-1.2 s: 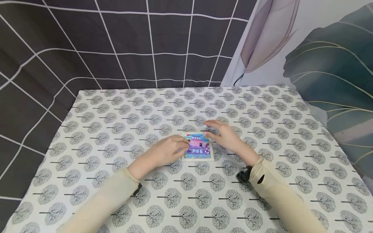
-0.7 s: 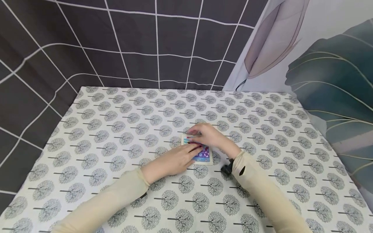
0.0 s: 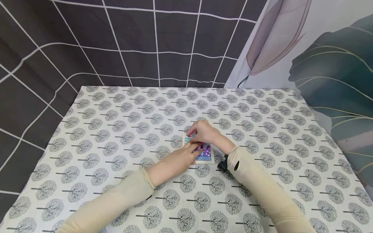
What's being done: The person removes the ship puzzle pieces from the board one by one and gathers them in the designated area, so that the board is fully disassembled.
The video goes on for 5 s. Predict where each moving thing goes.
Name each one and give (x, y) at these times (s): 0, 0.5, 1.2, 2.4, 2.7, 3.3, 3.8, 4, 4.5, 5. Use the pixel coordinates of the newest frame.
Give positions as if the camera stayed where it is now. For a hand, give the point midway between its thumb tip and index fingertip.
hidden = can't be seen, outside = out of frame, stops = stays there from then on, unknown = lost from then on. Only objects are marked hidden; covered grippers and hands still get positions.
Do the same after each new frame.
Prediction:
turquoise and red corner puzzle piece: (188, 138) (187, 139) (187, 139) (188, 138) (188, 138) (189, 138) (188, 138) (189, 138) (192, 135) (206, 135)
right hand: (190, 139) (190, 140) (189, 140) (190, 139) (189, 140) (190, 139) (190, 139) (190, 140) (195, 136) (208, 137)

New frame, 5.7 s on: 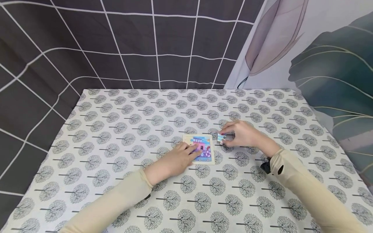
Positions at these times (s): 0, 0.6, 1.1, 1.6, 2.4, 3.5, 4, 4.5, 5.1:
right hand: (223, 139) (223, 139) (224, 139) (223, 139) (222, 137) (201, 139) (195, 140) stops

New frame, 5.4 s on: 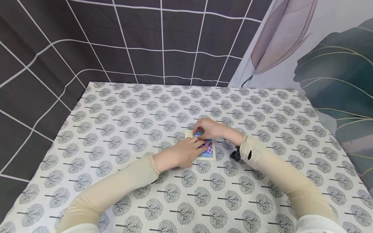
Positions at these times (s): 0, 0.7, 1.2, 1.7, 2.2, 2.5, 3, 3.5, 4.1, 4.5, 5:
blue puzzle piece with ship windows: (198, 135) (200, 135) (200, 134) (200, 136) (204, 134) (209, 134) (223, 133) (231, 136) (237, 137) stops
right hand: (198, 138) (198, 139) (198, 139) (200, 140) (203, 137) (208, 136) (220, 136) (230, 138) (236, 140) stops

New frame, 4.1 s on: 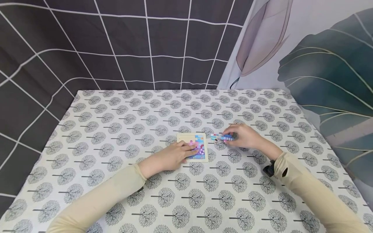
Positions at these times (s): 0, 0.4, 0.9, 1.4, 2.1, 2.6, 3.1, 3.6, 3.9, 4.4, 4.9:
right hand: (226, 140) (227, 139) (227, 139) (228, 139) (221, 134) (204, 136) (199, 141) stops

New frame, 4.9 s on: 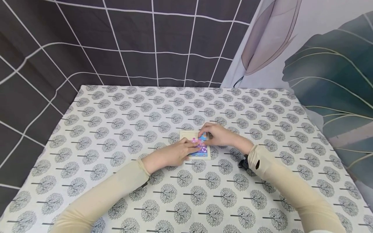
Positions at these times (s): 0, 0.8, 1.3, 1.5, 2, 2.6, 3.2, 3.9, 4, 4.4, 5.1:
sky-blue corner puzzle piece: (203, 138) (204, 136) (212, 136) (218, 136) (230, 137) (240, 138) (246, 138) stops
right hand: (203, 142) (204, 140) (212, 140) (217, 140) (230, 140) (240, 143) (246, 143) (247, 143) (247, 143) (248, 142) (252, 141)

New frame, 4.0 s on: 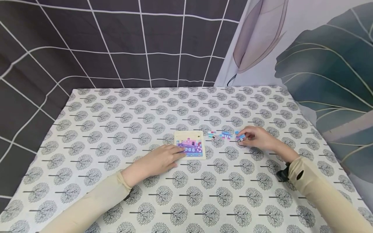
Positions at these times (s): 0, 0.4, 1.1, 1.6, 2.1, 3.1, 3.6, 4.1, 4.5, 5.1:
left hand: (184, 161) (184, 160) (184, 161) (184, 161) (183, 162) (184, 163) (190, 164) stops
right hand: (241, 142) (242, 141) (246, 139) (241, 136) (230, 130) (195, 130) (187, 137) (180, 142) stops

